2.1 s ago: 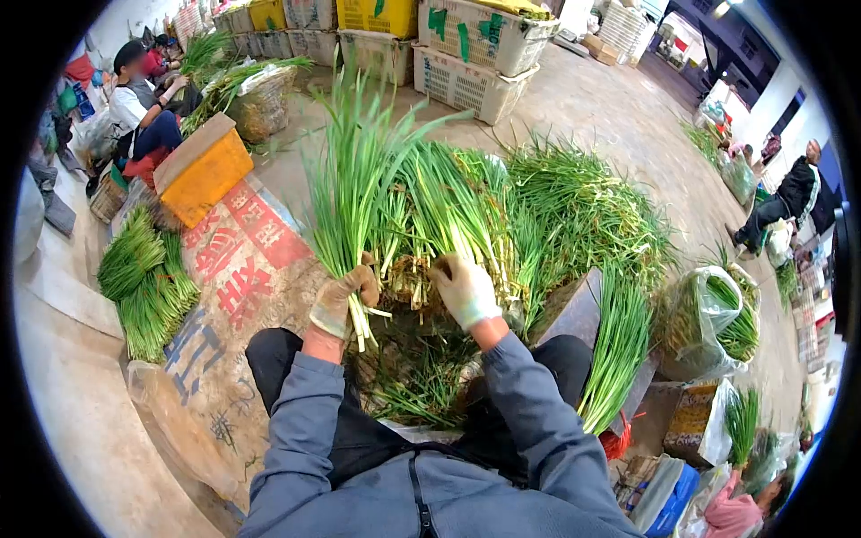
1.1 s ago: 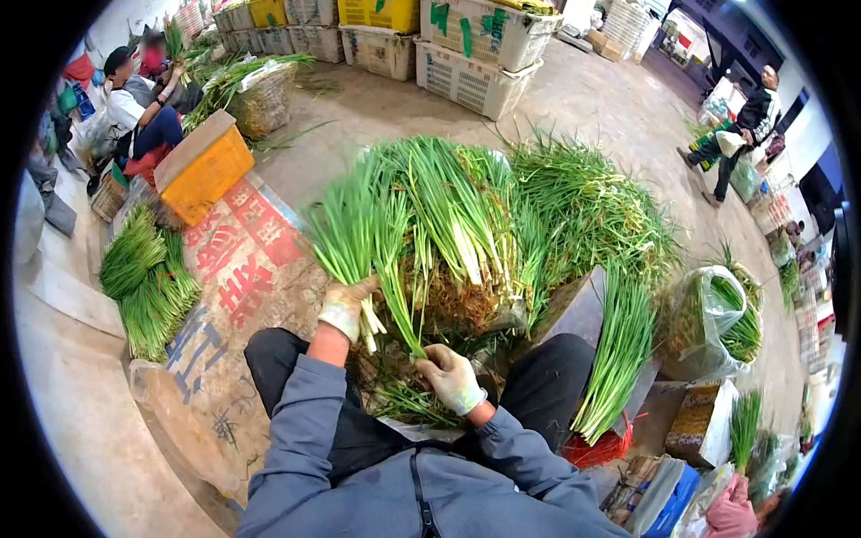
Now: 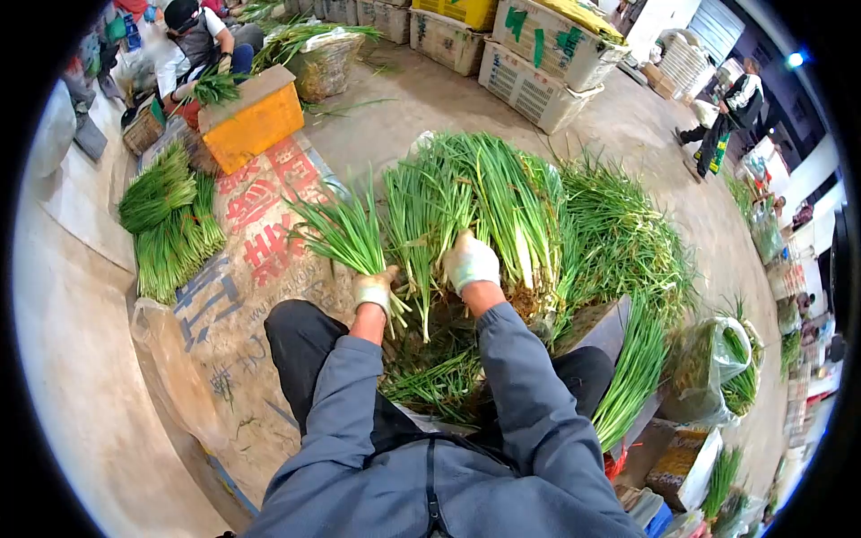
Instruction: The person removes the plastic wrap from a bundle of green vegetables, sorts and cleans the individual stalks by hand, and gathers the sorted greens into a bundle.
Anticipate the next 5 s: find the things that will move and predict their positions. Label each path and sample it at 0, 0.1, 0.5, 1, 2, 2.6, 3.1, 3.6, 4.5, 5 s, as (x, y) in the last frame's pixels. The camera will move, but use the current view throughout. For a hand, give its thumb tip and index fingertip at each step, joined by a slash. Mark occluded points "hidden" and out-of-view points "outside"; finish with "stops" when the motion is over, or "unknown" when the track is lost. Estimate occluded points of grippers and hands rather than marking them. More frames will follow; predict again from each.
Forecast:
bunch of green garlic stalks: (358, 245) (368, 249) (377, 251) (392, 275) (411, 284) (272, 285) (258, 228) (343, 277) (243, 266) (265, 248)
handful of loose green stalks: hidden hidden hidden hidden hidden (371, 252) (371, 252) (371, 252) (371, 252) (355, 242)
left hand: (395, 266)/(386, 270) (407, 275)/(396, 281) (413, 288)/(407, 288) (417, 311)/(410, 305) (441, 355)/(433, 334) (311, 326)/(299, 297) (290, 264)/(298, 258) (358, 305)/(366, 305) (273, 268)/(276, 268) (296, 256)/(297, 265)
right hand: (454, 249)/(466, 241) (455, 263)/(467, 258) (425, 323)/(430, 328) (440, 310)/(435, 304) (446, 336)/(441, 335) (451, 425)/(453, 420) (383, 294)/(388, 270) (367, 360)/(353, 342) (383, 313)/(389, 299) (371, 278)/(377, 263)

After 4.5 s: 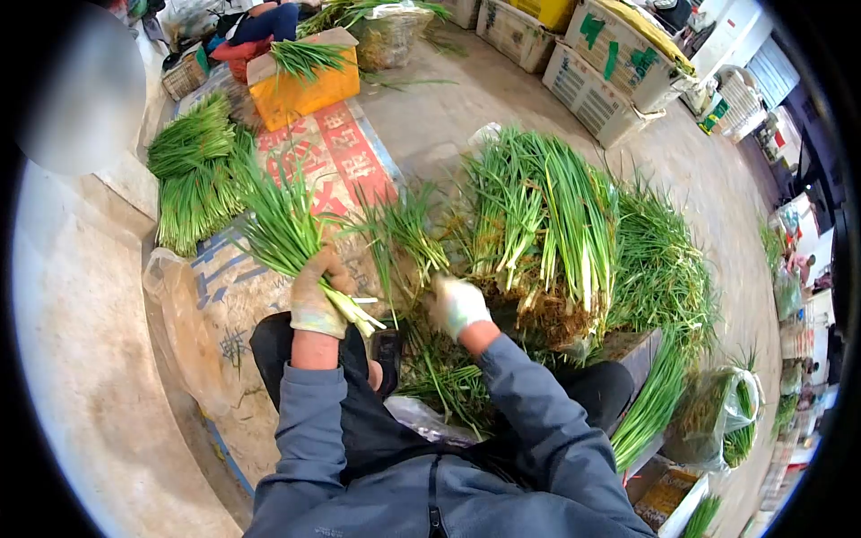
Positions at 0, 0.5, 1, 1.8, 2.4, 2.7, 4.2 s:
bunch of green garlic stalks: (289, 239) (318, 222) (402, 210) (551, 233) (524, 225) (505, 225) (469, 228)
handful of loose green stalks: (414, 231) (406, 226) (580, 205) hidden hidden hidden hidden
left hand: (327, 248)/(328, 247) (353, 237)/(353, 247) (448, 254)/(447, 248) (562, 286)/(549, 290) (532, 288)/(527, 274) (523, 284)/(519, 273) (479, 278)/(486, 254)
right hand: (433, 312)/(441, 297) (418, 268)/(426, 253) (572, 296)/(594, 273) (571, 343)/(582, 335) (524, 326)/(539, 304) (504, 354)/(512, 346) (648, 418)/(650, 407)

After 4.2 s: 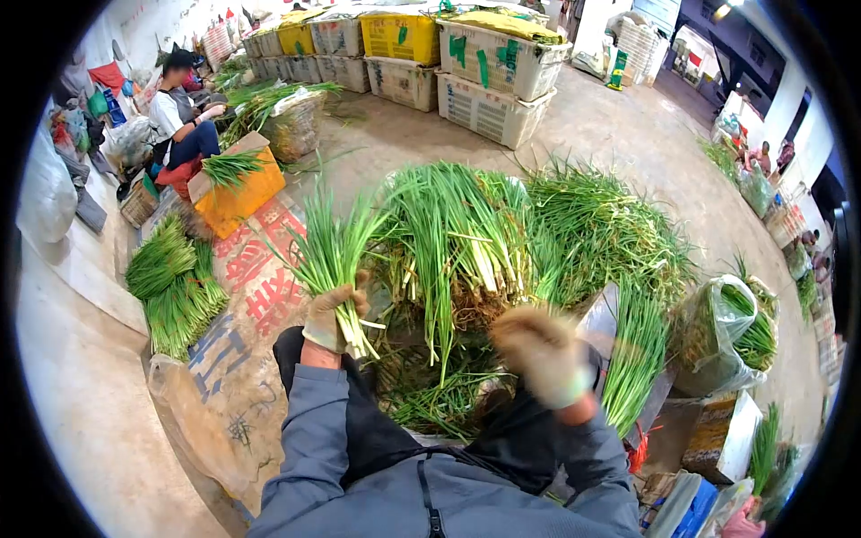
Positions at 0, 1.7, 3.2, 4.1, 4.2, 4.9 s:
bunch of green garlic stalks: (331, 256) (438, 275) (675, 341) (632, 365) stops
left hand: (345, 286)/(356, 270) (427, 377)/(427, 363) (371, 329)/(388, 333) (431, 382)/(425, 362) (414, 349)/(408, 339) (427, 372)/(428, 367)
right hand: (501, 340)/(498, 329) (429, 388)/(449, 335) (676, 332)/(669, 326) (548, 339)/(552, 331) (490, 352)/(498, 344) (486, 338)/(482, 339)

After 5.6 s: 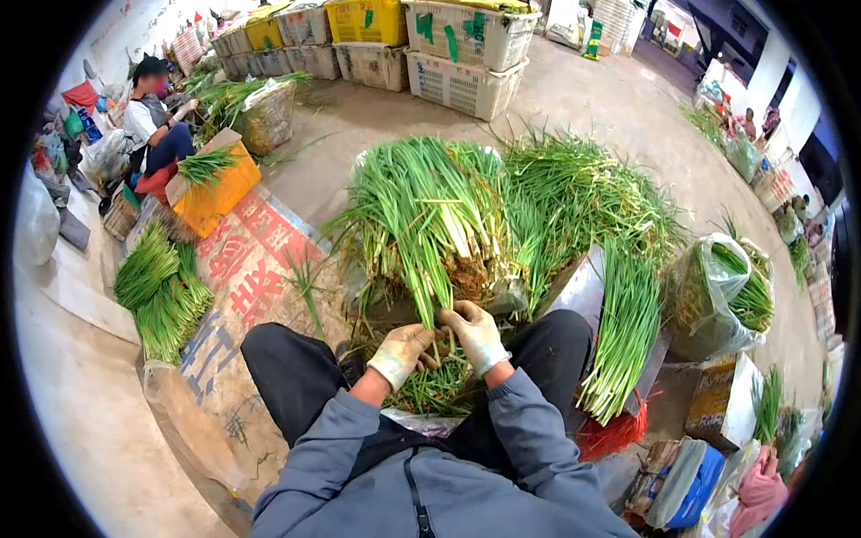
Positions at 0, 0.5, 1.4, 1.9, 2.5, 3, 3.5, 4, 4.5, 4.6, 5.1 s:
bunch of green garlic stalks: (425, 269) (409, 260) (425, 233) (383, 277) (264, 292) (201, 236) (299, 306) (271, 310) (188, 238) (186, 217) (227, 205)
left hand: (432, 330)/(440, 338) (416, 305)/(400, 294) (431, 318)/(438, 311) (391, 321)/(396, 311) (271, 281)/(278, 278) (223, 238)/(228, 231) (303, 331)/(301, 336) (281, 325)/(284, 328) (217, 263)/(220, 261) (219, 250)/(224, 248) (262, 229)/(268, 227)
right hand: (445, 314)/(444, 314) (421, 342)/(422, 343) (449, 300)/(447, 306) (414, 300)/(416, 306) (507, 281)/(494, 283) (390, 367)/(391, 361) (382, 384)/(392, 376) (380, 368)/(388, 363) (277, 287)/(278, 269) (246, 292)/(245, 263) (398, 322)/(400, 308)

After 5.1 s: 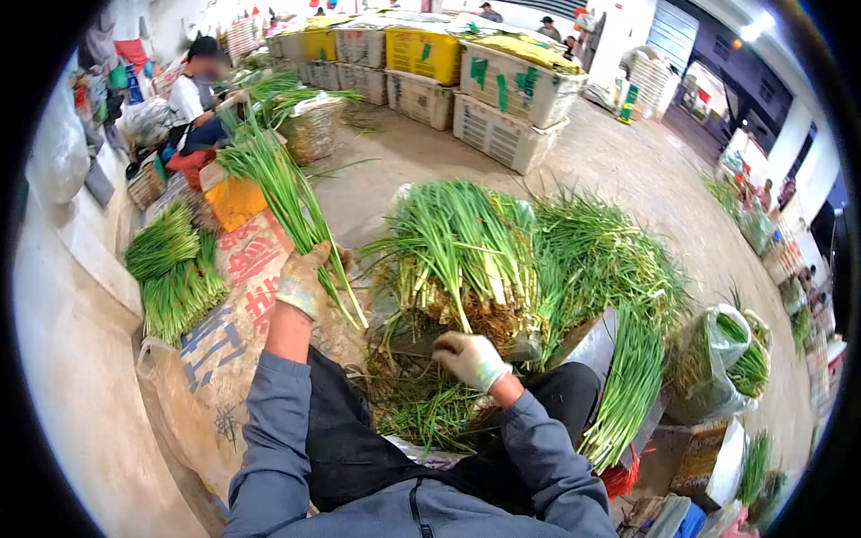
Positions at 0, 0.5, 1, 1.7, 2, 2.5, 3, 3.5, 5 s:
bunch of green garlic stalks: (293, 208) (411, 249) (447, 260) (418, 250) (384, 252) (322, 230) (345, 230) (388, 239) (370, 228)
left hand: (325, 241)/(330, 241) (429, 281)/(423, 285) (457, 300)/(445, 301) (421, 289)/(423, 282) (404, 275)/(406, 270) (349, 247)/(352, 246) (372, 262)/(371, 266) (415, 270)/(415, 266) (385, 270)/(391, 261)
right hand: (438, 355)/(439, 342) (489, 261)/(493, 259) (452, 327)/(462, 334) (430, 321)/(423, 321) (480, 337)/(467, 335) (445, 391)/(450, 383) (396, 348)/(403, 338) (482, 284)/(495, 287) (438, 442)/(438, 439)

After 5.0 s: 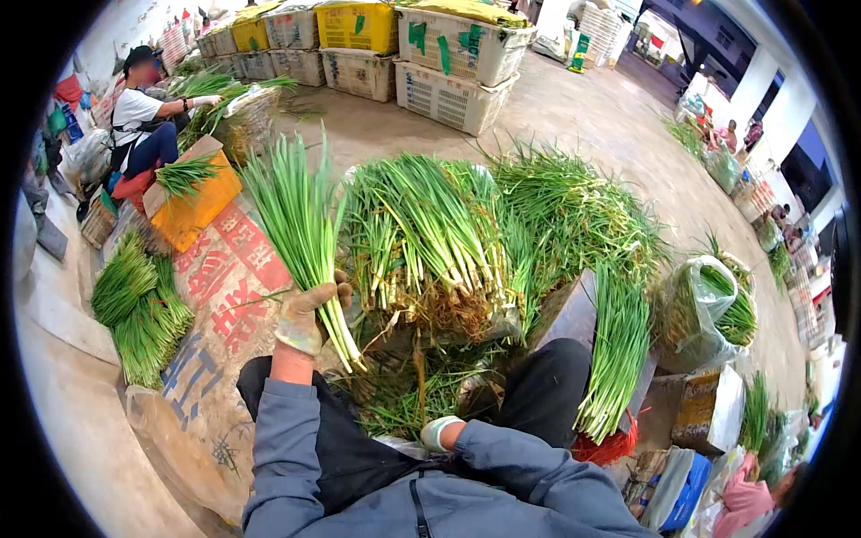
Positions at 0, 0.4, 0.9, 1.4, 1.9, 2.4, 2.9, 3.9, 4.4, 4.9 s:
bunch of green garlic stalks: (307, 242) (315, 246) (312, 239) (371, 252) (340, 253) (335, 260) (348, 249) (323, 257) (370, 250) (368, 253)
left hand: (331, 288)/(337, 273) (337, 291)/(343, 275) (348, 291)/(349, 263) (402, 301)/(393, 291) (378, 305)/(367, 290) (363, 316)/(360, 293) (375, 317)/(374, 294) (347, 297)/(350, 267) (398, 303)/(388, 293) (395, 312)/(383, 299)
right hand: (429, 443)/(429, 439) (385, 360)/(384, 320) (479, 255)/(490, 251) (408, 336)/(419, 330) (419, 323)/(416, 323) (396, 302)/(395, 296) (388, 322)/(388, 319) (474, 268)/(490, 263) (406, 339)/(416, 336) (419, 328)/(425, 329)

